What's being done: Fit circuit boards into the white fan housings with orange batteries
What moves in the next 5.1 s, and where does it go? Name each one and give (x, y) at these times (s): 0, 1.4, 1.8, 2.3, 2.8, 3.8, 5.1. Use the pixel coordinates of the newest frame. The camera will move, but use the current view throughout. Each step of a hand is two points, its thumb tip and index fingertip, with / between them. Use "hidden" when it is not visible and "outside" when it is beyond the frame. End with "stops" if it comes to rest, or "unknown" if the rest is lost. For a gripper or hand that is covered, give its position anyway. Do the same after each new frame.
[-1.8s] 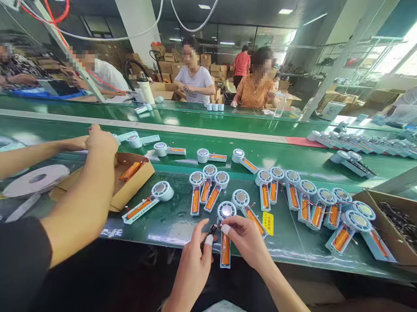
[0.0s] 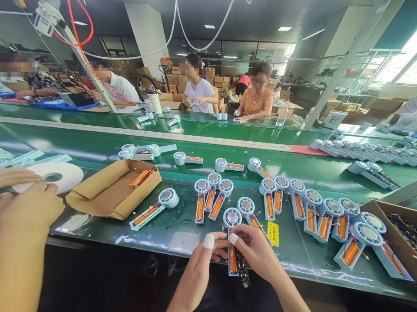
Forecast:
white fan housing with orange battery: (233, 237) (228, 237) (229, 233) (230, 241) (235, 236) (228, 229) hidden
black circuit board: (243, 269) (248, 260) (239, 246) (232, 252) (248, 247) (233, 251) hidden
left hand: (210, 235)/(224, 237) (229, 233)/(232, 241) (228, 234)/(230, 237) (231, 236)/(236, 238) (241, 242)/(240, 225) (229, 230)/(228, 223) unknown
right hand: (230, 233)/(229, 239) (238, 244)/(236, 235) (245, 247)/(248, 256) (231, 254)/(241, 274) (246, 230)/(246, 255) (232, 273)/(232, 229) (346, 227)/(330, 223)

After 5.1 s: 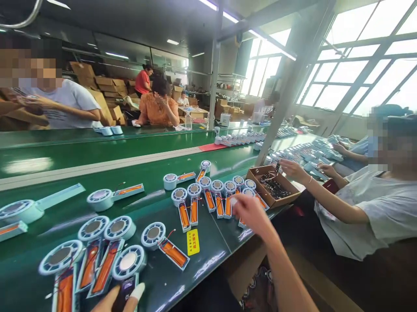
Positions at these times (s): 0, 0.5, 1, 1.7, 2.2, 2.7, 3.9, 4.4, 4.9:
white fan housing with orange battery: (166, 246) (166, 246) (166, 246) (162, 252) (165, 271) stops
black circuit board: hidden hidden (217, 199) (128, 309) outside outside outside (130, 309) (143, 305)
right hand: (233, 205)/(227, 208) (256, 184)/(259, 181) (232, 202)/(219, 198) (163, 250)/(156, 253) (163, 275)/(154, 278) (163, 276)/(158, 275) (160, 287)/(148, 299) (162, 284)/(149, 297) (158, 287)/(154, 299)

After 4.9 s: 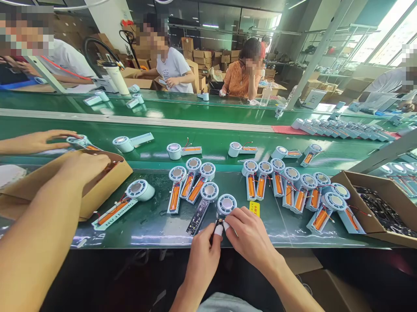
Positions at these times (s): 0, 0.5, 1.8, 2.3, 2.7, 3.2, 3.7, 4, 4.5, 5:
black circuit board: (218, 227) (220, 223) (217, 227) (214, 223) (214, 225) (212, 230) (212, 234) (208, 235) (213, 231) (210, 230)
left hand: (221, 228)/(223, 240) (211, 233)/(221, 238) (214, 233)/(219, 225) (213, 227)/(220, 222) (216, 226)/(219, 227) (216, 230)/(217, 225) (214, 236)/(218, 222) (213, 235)/(218, 222) (209, 235)/(220, 220) (217, 228)/(223, 220)
right hand: (229, 223)/(225, 229) (230, 223)/(226, 227) (233, 206)/(232, 209) (225, 226)/(218, 226) (223, 226)/(215, 226) (226, 226)/(217, 227) (228, 221)/(221, 224) (226, 221)/(219, 223) (228, 222)/(223, 225) (226, 221)/(221, 217)

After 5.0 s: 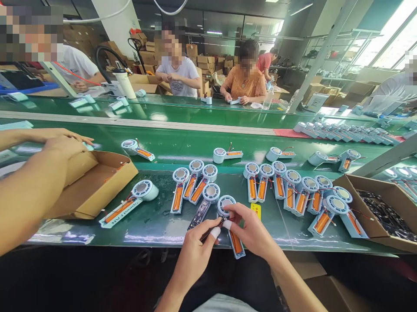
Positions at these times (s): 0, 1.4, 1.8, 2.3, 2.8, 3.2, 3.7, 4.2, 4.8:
white fan housing with orange battery: (232, 224) (232, 224) (232, 224) (232, 224) (232, 224) (232, 224) (232, 224) (229, 222) (216, 228)
black circuit board: (212, 230) (215, 230) (216, 225) (217, 225) (218, 226) (218, 228) (226, 235) (241, 241) (245, 259)
left hand: (218, 228)/(224, 220) (205, 243)/(225, 226) (212, 233)/(213, 218) (213, 234)/(220, 222) (213, 238)/(220, 223) (211, 235)/(223, 225) (216, 231)/(228, 221) (226, 229)/(228, 228) (215, 221)/(232, 227)
right hand: (228, 222)/(222, 218) (226, 219)/(222, 218) (228, 221)/(223, 222) (230, 223)/(222, 223) (228, 225)/(220, 227) (226, 225)/(218, 228) (232, 221)/(225, 225) (229, 231)/(229, 226) (226, 260)/(229, 250)

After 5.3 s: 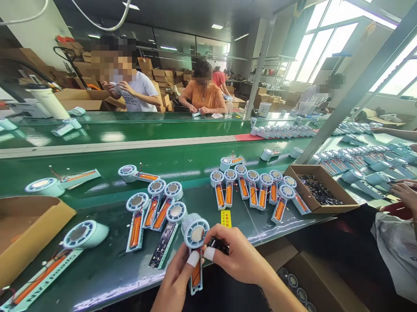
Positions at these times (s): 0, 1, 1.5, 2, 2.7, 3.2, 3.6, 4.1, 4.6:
white fan housing with orange battery: (187, 251) (193, 248) (191, 247) (189, 253) (196, 245) (195, 244) (196, 240) stops
black circuit board: (218, 246) (217, 245) (204, 255) (191, 284) (207, 257) (205, 258) (209, 254) (204, 254) (202, 264)
right hand: (206, 254)/(204, 249) (210, 252)/(209, 233) (213, 255)/(214, 265) (198, 293)/(205, 297) (202, 238)/(207, 266) (202, 262)/(201, 254) (207, 263)/(205, 239) (205, 262)/(201, 236) (209, 279)/(195, 237)

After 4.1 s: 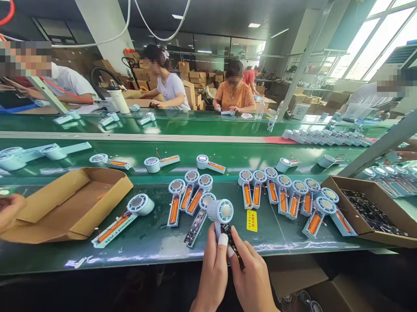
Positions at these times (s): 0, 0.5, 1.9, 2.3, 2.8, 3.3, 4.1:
black circuit board: (195, 229) (195, 229) (199, 224) stops
white fan housing with orange battery: (222, 226) (223, 227) (231, 216) (230, 214) stops
black circuit board: (232, 244) (230, 251) (233, 226) stops
left hand: (220, 235)/(214, 221) (222, 234)/(216, 221) (198, 240)/(201, 224) (198, 238)/(201, 220) (197, 234)/(201, 221) (196, 236)/(201, 221) (199, 234)/(201, 220)
right hand: (234, 250)/(230, 227) (236, 267)/(225, 226) (240, 242)/(232, 224) (240, 240)/(231, 218) stops

